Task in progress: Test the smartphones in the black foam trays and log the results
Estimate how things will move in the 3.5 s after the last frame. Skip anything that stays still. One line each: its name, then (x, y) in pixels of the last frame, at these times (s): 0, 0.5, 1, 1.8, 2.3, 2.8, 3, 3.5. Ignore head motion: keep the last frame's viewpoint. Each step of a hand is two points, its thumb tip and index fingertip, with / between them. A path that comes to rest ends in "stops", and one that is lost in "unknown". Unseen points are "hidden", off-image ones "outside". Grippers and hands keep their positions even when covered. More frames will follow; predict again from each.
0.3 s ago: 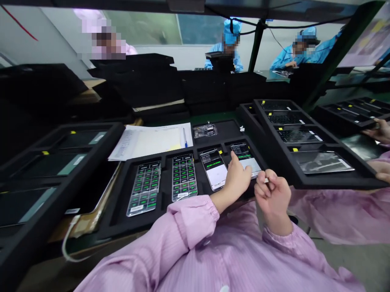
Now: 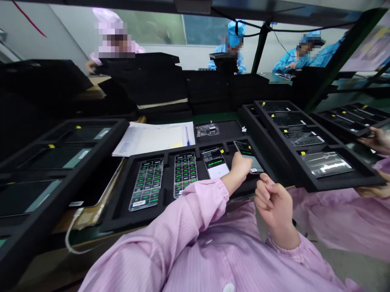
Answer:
smartphone with yellow sticker: (249, 157) (236, 145) (241, 148) (241, 167) stops
small metal USB dongle: (259, 178) (247, 176) (251, 178) (252, 194) (199, 200) (137, 209) (87, 233) (9, 270)
smartphone with yellow sticker: (3, 247) (3, 247) (3, 247) (3, 247) (3, 247) outside outside (46, 219)
left hand: (255, 158)/(248, 153) (244, 155)/(234, 145) (245, 156)/(236, 147) (237, 185)/(223, 170) outside outside outside outside
right hand: (264, 185)/(267, 186) (246, 176)/(245, 184) (251, 175)/(251, 185) (250, 191)/(259, 202) unknown

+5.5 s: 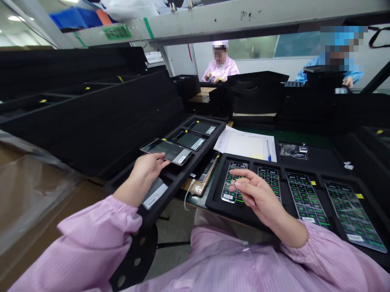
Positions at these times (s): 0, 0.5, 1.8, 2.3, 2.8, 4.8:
small metal USB dongle: (235, 182) (229, 187) (219, 175) (233, 175) (227, 179) (239, 183)
smartphone with yellow sticker: hidden (205, 163) (179, 164) stops
smartphone with yellow sticker: (189, 140) (189, 140) (189, 140) (193, 138) (198, 125) hidden
right hand: (234, 181)/(232, 178) (231, 186)/(238, 194) (219, 176)/(218, 177) (224, 174)/(226, 179) (226, 178)/(229, 174) (236, 183)/(232, 180)

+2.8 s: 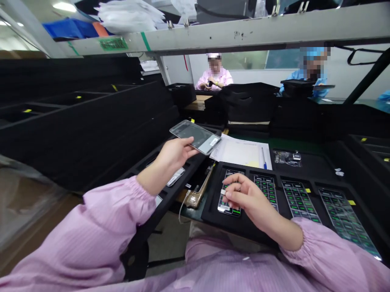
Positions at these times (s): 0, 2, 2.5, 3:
small metal USB dongle: (224, 192) (237, 195) (244, 187) (251, 178)
smartphone with yellow sticker: (195, 136) hidden (196, 150) (196, 150)
right hand: (224, 192)/(227, 187) (234, 196)/(229, 192) (252, 179)/(244, 176) (254, 179)/(249, 177)

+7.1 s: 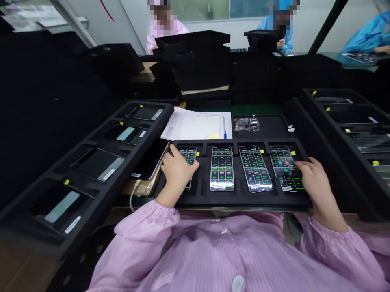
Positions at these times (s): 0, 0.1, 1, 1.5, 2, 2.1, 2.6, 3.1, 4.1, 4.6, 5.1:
left hand: (194, 161)/(170, 145) (194, 161)/(171, 146) (195, 154)/(167, 144) (234, 162)/(234, 137) (226, 162)/(232, 146) (226, 161)/(232, 146) (224, 159)/(228, 142) (179, 173)/(185, 161) (178, 180)/(184, 161) unknown
right hand: (301, 164)/(292, 164) (300, 163)/(292, 164) (258, 172)/(257, 167) (257, 173)/(258, 167) (301, 172)/(293, 160) (296, 173)/(287, 162) (255, 172)/(245, 164) (224, 172)/(215, 165) (273, 180)/(263, 170) (301, 182)/(292, 173) (146, 154)/(134, 153)

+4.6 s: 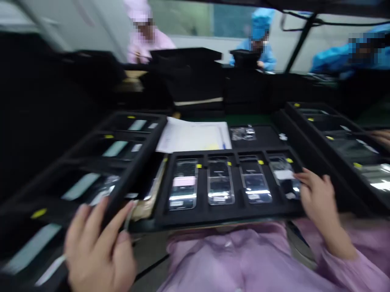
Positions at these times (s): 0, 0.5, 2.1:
right hand: (300, 186)/(291, 177) (146, 171)/(130, 170) (172, 145)/(167, 136)

